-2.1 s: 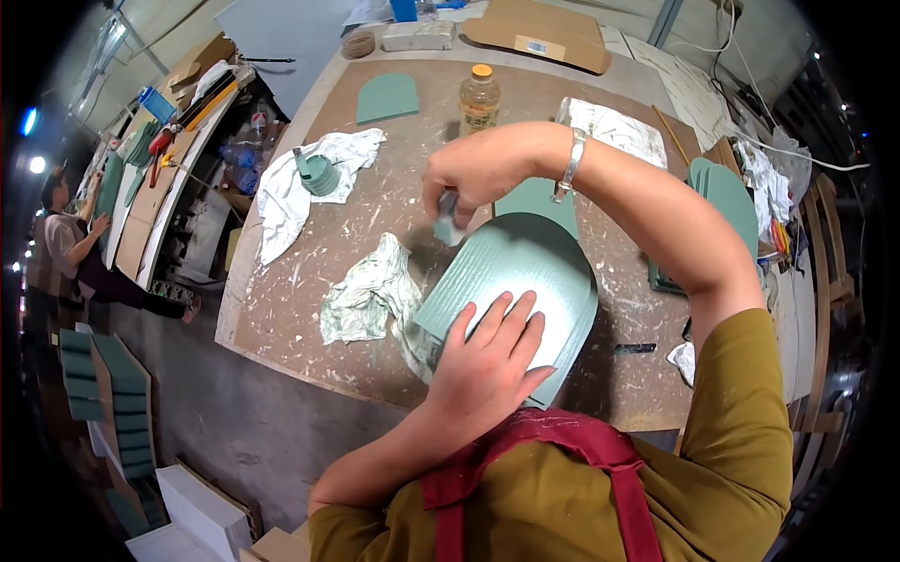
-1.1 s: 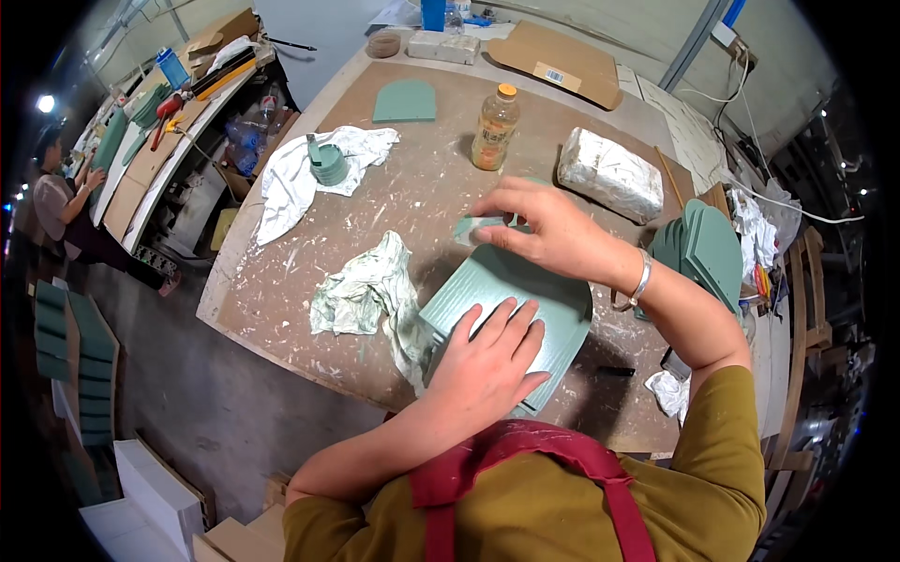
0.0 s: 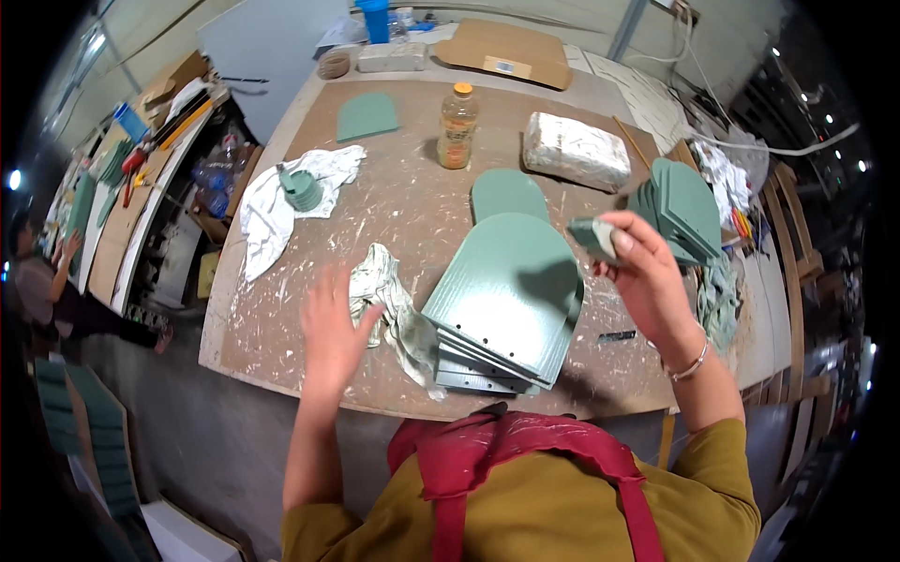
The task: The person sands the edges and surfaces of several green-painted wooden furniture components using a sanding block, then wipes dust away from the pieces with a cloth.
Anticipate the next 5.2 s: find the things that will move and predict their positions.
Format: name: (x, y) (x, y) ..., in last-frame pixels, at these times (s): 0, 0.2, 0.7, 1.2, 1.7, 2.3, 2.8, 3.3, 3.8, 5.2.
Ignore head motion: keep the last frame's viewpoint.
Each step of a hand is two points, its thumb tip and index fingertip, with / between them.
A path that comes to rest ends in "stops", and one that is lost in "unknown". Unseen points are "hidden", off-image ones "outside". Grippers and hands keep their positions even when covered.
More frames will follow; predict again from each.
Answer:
small green-stained sanding sponge: (593, 237) (583, 285) (550, 263) (541, 276) (537, 279) (536, 278) (641, 297) (632, 329) (634, 332) (492, 214)
crumpled green-stained white rag: (390, 306) (382, 299) (461, 231) (467, 252) (431, 241) (464, 216) (417, 246) stops
green arch-shaped wooden panel: (508, 292) (508, 292) (508, 292) (508, 292) (508, 292) (508, 292) (529, 291) (485, 226) (510, 254) (521, 275)
left hand: (384, 308)/(359, 274) (418, 357)/(406, 323) (477, 239)/(472, 209) (464, 260)/(461, 224) (434, 223)/(435, 205) (455, 200)/(452, 178) (503, 380)/(558, 318) (433, 190)/(444, 177) (459, 220)/(466, 202) (538, 336)/(547, 286)
right hand: (617, 237)/(596, 222) (611, 287)/(588, 269) (574, 270)/(555, 257) (562, 278)/(546, 269) (559, 282)/(542, 273) (561, 279)/(544, 270) (661, 311)/(643, 297) (650, 339)/(636, 329) (651, 340)/(638, 327) (486, 224)/(495, 211)

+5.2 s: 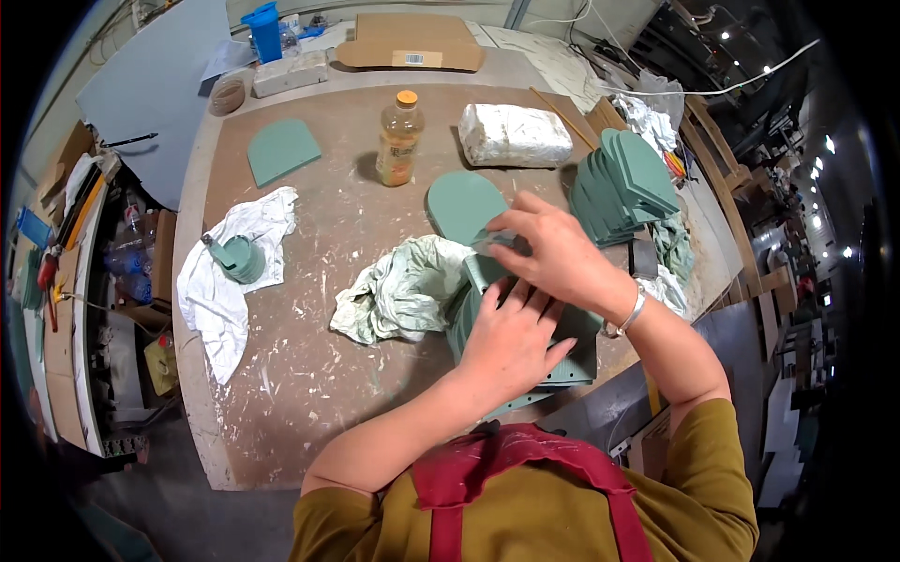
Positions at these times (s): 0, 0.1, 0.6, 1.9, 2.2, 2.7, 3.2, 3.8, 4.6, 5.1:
small green-stained sanding sponge: (491, 240) (474, 255) (490, 240) (476, 248) (553, 232) (570, 233) (558, 230) (595, 267) (632, 311) (606, 325)
green arch-shaped wooden panel: (534, 292) (536, 291) (534, 291) (533, 289) (535, 295) (541, 295) (540, 291) (542, 288) (540, 304) (536, 314)
left hand: (564, 342)/(557, 294) (564, 342)/(556, 294) (567, 340)/(558, 292) (560, 343)/(555, 295) (557, 343)/(553, 296) (551, 340)/(552, 298) (532, 340)/(540, 299) (531, 336)/(540, 297) (532, 314)/(554, 280) (554, 334)/(571, 291)
right hand: (490, 254)/(491, 235) (479, 263)/(481, 244) (492, 245)/(492, 230) (480, 255)/(479, 237) (549, 238)/(555, 228) (573, 238)/(577, 225) (569, 233)/(562, 222) (605, 276)/(598, 261) (634, 324)/(633, 302) (609, 334)/(608, 314)

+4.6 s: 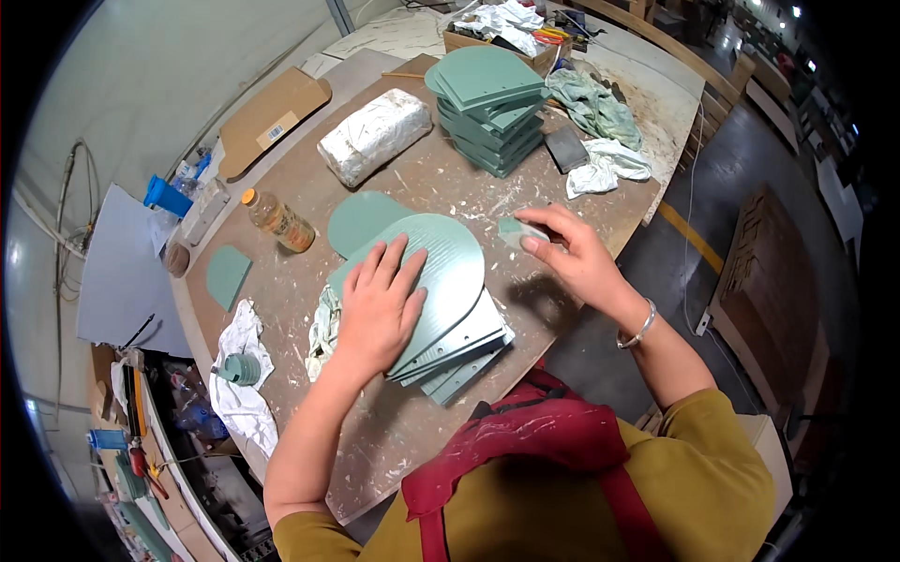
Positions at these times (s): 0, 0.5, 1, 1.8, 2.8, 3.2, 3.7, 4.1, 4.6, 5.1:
small green-stained sanding sponge: (519, 232) (503, 261) (505, 298) (499, 252) (459, 397) (536, 268) (453, 219) (440, 209) (462, 227) (500, 233)
green arch-shaped wooden panel: (415, 285) (417, 296) (418, 296) (425, 293) (422, 293) (421, 295) stops
left hand: (416, 297)/(418, 256) (451, 302)/(445, 253) (449, 295)/(439, 250) (458, 287)/(445, 244) (452, 283)/(435, 243) (454, 287)/(437, 247) (453, 296)/(436, 258) (454, 300)/(435, 262) (452, 304)/(437, 261) unknown
right hand: (526, 245)/(518, 220) (506, 270)/(504, 247) (513, 301)/(507, 271) (506, 265)/(503, 236) (469, 413)/(461, 384) (541, 286)/(536, 251) (467, 222)/(460, 209) (456, 213)/(435, 202) (482, 233)/(453, 218) (516, 237)/(490, 224)

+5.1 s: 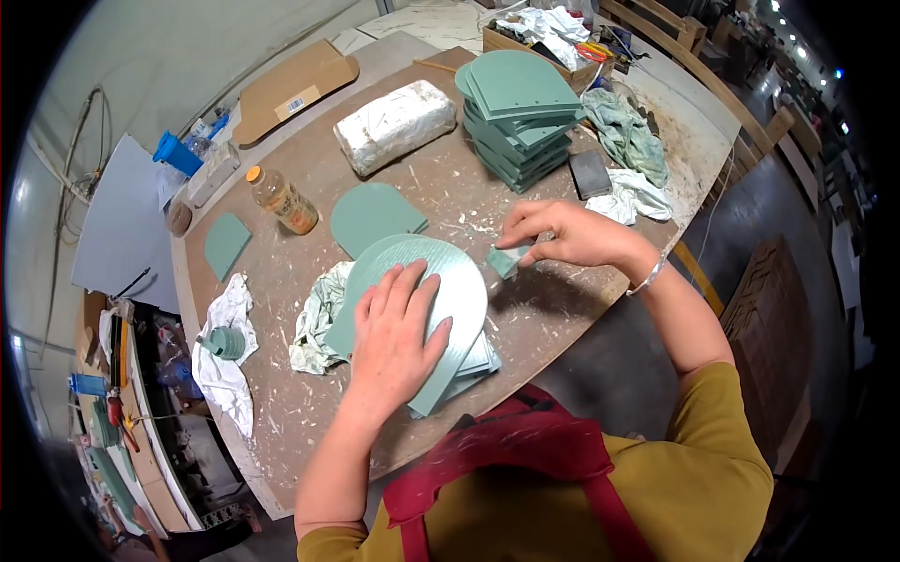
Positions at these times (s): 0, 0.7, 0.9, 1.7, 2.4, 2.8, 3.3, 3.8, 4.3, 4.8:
small green-stained sanding sponge: (508, 259) (475, 244) (485, 206) (334, 307) (462, 293) (421, 318) (392, 407) (385, 410) (564, 386) (458, 350)
crumpled green-stained white rag: (319, 320) (319, 320) (319, 320) (319, 320) (319, 320) (319, 320) (319, 320) (319, 320) (319, 320) (337, 301)
green arch-shaped wooden panel: (413, 316) (409, 319) (408, 317) (387, 336) (379, 337) (392, 332) (408, 330) (411, 334) stops
right hand: (523, 266)/(498, 247) (500, 246)/(473, 227) (504, 214)/(481, 197) (343, 312)/(332, 297) (469, 302)/(453, 274) (431, 320)/(424, 298) (406, 424)/(392, 403) (403, 427)/(386, 412) (560, 403)/(573, 378) (481, 359)/(464, 325)

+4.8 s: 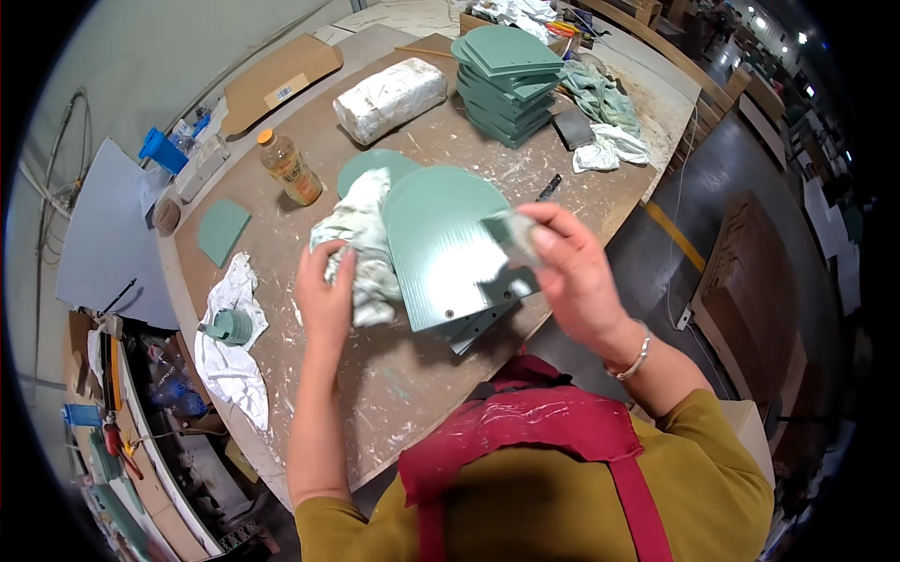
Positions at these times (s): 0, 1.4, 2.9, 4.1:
small green-stained sanding sponge: (512, 236) (426, 314) (552, 155) (233, 262)
crumpled green-stained white rag: (360, 244) (419, 166) (354, 372) (354, 372)
green arch-shaped wooden panel: (453, 247) (456, 239) (260, 227) (300, 206)
left hand: (360, 262)/(345, 253) (439, 151)/(423, 139) (252, 290)/(265, 287) (186, 344)/(190, 343)
right hand: (537, 235)/(511, 214) (430, 333)/(421, 310) (575, 148)/(548, 150) (241, 267)/(235, 252)

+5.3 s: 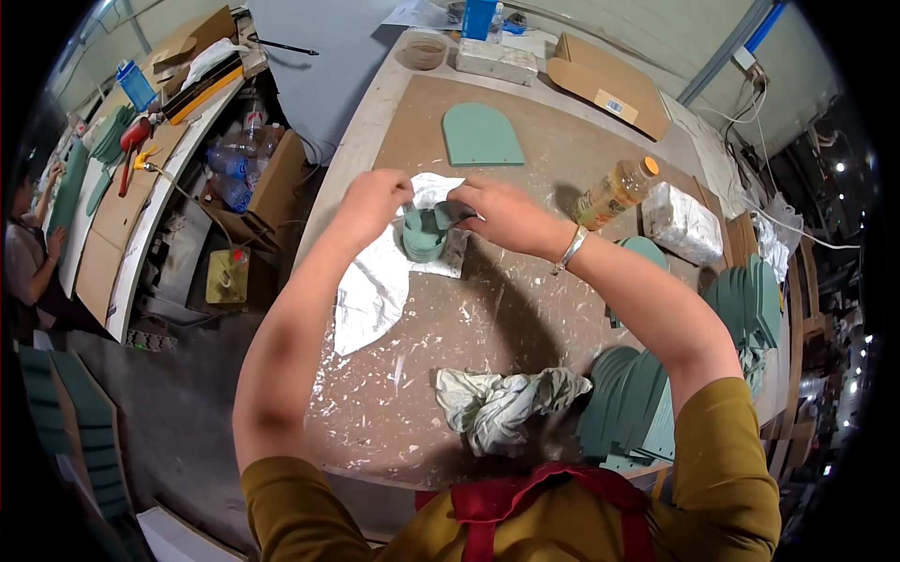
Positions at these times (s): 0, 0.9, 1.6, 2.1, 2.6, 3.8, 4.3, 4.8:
small green-stained sanding sponge: (450, 215) (436, 218) (443, 217) (450, 224) (448, 227) (738, 354) (647, 424) (636, 435)
green arch-shaped wooden panel: (652, 410) (652, 410) (652, 410) (652, 410) (652, 410) (647, 382) (633, 393) (627, 392)
green paint-coated stirring stick: (411, 214) (410, 198) (420, 221) (430, 224) (423, 222) (554, 306) stops
left hand: (406, 192)/(404, 189) (401, 172)/(400, 178) (414, 206)/(414, 200) (427, 211)/(430, 205) (419, 210)/(419, 202) (675, 471)/(695, 435) (686, 454)/(699, 416) (690, 444)/(699, 402)
right hand: (466, 226)/(454, 200) (456, 220)/(436, 208) (447, 210)/(446, 224) (451, 216)/(460, 239) (454, 214)/(456, 236) (753, 351)/(732, 357) (660, 428)/(645, 406) (649, 439)/(630, 420)

